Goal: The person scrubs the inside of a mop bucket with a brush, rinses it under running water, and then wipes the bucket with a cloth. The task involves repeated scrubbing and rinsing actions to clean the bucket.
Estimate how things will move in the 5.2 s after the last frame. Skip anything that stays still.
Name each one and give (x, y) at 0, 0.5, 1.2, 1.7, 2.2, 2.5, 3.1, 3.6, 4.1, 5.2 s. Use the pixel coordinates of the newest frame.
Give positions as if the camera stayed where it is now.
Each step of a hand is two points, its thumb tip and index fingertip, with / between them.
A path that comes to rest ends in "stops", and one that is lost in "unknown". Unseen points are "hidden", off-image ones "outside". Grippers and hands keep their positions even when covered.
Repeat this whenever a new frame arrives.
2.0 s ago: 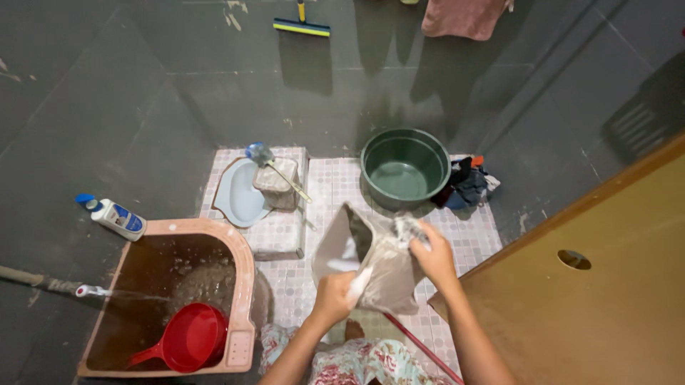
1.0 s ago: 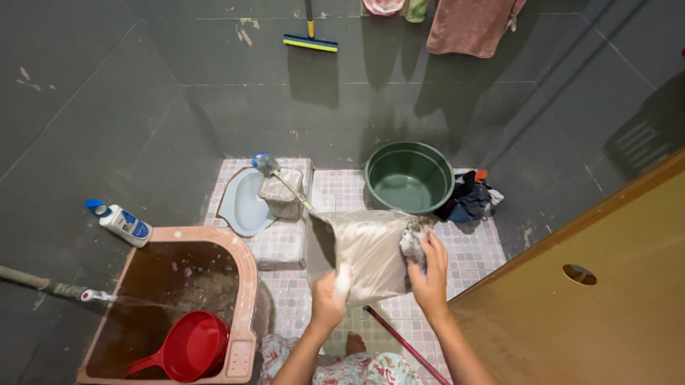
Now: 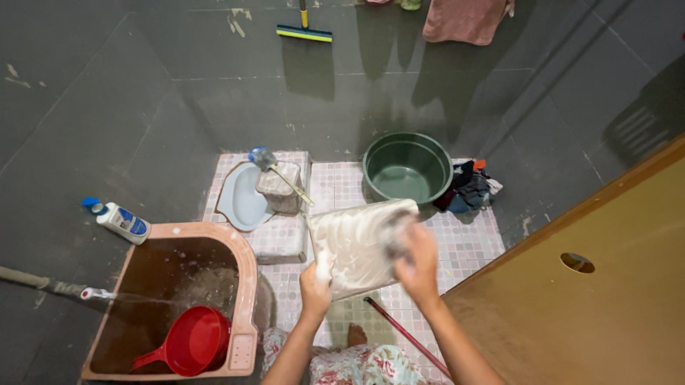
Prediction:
beige plastic mop bucket: (359, 248) (354, 239) (354, 247) (364, 250) (366, 254) (364, 254) (364, 256) (381, 277) (364, 259) (363, 250)
soapy grey scrubbing cloth: (397, 234) (410, 237) (395, 249) (362, 267) (416, 233) (416, 237) (401, 244) (392, 238) (411, 232) (375, 260)
left hand: (328, 263)/(331, 275) (327, 263)/(331, 275) (337, 265)/(343, 276) (349, 268)/(354, 270) (359, 274)/(355, 282) (353, 272)/(350, 282) (357, 275)/(353, 287) (370, 306)/(363, 306) (355, 278)/(350, 291) (359, 275)/(359, 275)
right hand: (397, 259)/(401, 231) (416, 252)/(415, 231) (401, 266)/(399, 237) (375, 295)/(365, 274) (414, 248)/(422, 224) (414, 248)/(421, 226) (404, 263)/(405, 236) (401, 251)/(393, 229) (408, 247)/(413, 225) (381, 288)/(376, 264)

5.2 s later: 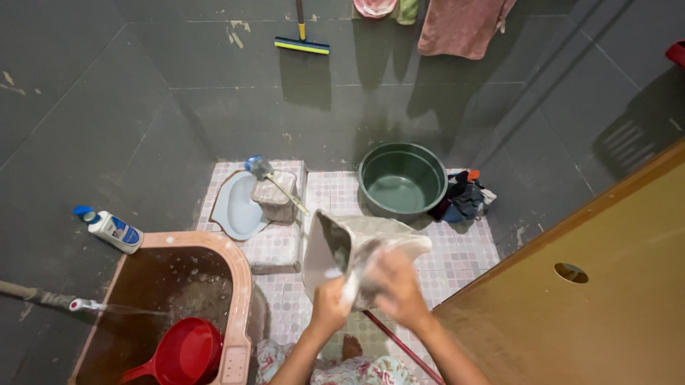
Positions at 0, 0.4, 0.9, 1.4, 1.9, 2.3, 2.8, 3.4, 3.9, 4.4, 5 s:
beige plastic mop bucket: (360, 257) (363, 254) (362, 262) (356, 260) (357, 263) (357, 263) (357, 266) (359, 256) (375, 277) (360, 275) (361, 261)
soapy grey scrubbing cloth: (371, 267) (362, 271) (407, 246) (360, 277) (404, 244) (370, 265) (391, 262) (366, 279) (407, 239) (386, 255) (366, 282)
left hand: (355, 283)/(355, 282) (347, 279)/(349, 285) (350, 285)/(350, 291) (344, 284)/(345, 288) (349, 287)/(350, 289) (348, 286)/(352, 284) (346, 291)/(348, 293) (345, 289)/(349, 287) (362, 322)/(350, 322) (353, 303)/(349, 309) (349, 284)/(354, 282)
right hand: (376, 296)/(372, 271) (378, 299)/(365, 277) (408, 263)/(415, 236) (380, 303)/(364, 279) (405, 264)/(409, 235) (384, 288)/(375, 261) (396, 285)/(393, 255) (378, 303)/(371, 279) (413, 252)/(407, 232) (397, 270)/(392, 247) (381, 312)/(369, 290)

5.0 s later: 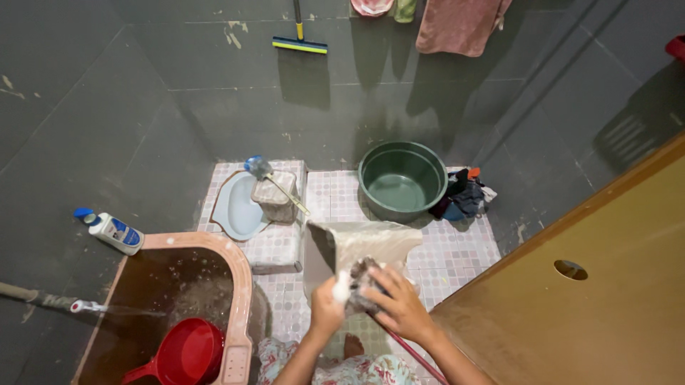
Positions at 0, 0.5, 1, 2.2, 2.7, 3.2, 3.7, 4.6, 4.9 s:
beige plastic mop bucket: (359, 262) (358, 264) (354, 262) (349, 268) (353, 263) (353, 257) (353, 242) (372, 290) (372, 285)
soapy grey scrubbing cloth: (364, 283) (413, 250) (361, 281) (388, 252) (365, 279) (407, 257) (370, 283) (389, 252) (391, 244)
left hand: (347, 286)/(352, 284) (351, 287)/(350, 294) (348, 285)/(348, 285) (353, 293)/(350, 298) (336, 277)/(340, 276) (328, 278)/(331, 280) (325, 267)/(329, 267) (371, 314)/(360, 319) (368, 314)/(360, 314)
right hand: (379, 313)/(367, 292) (411, 268)/(423, 242) (378, 312)/(364, 289) (388, 269)/(390, 239) (375, 309)/(366, 285) (413, 269)/(413, 251) (369, 304)/(367, 279) (400, 258)/(393, 241) (399, 249)/(394, 231)

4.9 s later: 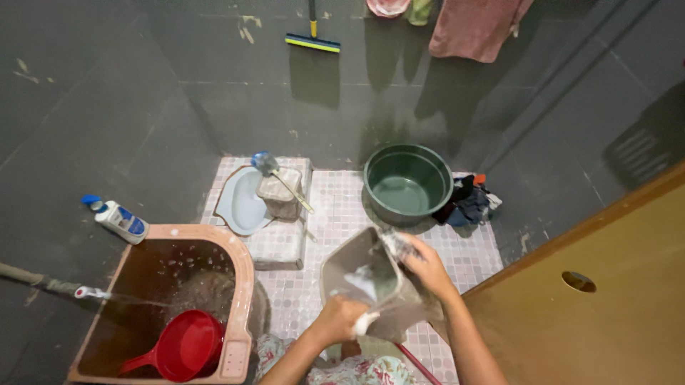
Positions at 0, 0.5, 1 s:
beige plastic mop bucket: (377, 286) (375, 271) (368, 282)
soapy grey scrubbing cloth: (397, 245) (414, 234) (392, 255)
left hand: (372, 314)/(364, 314) (363, 310)/(351, 311) (361, 309)/(348, 315)

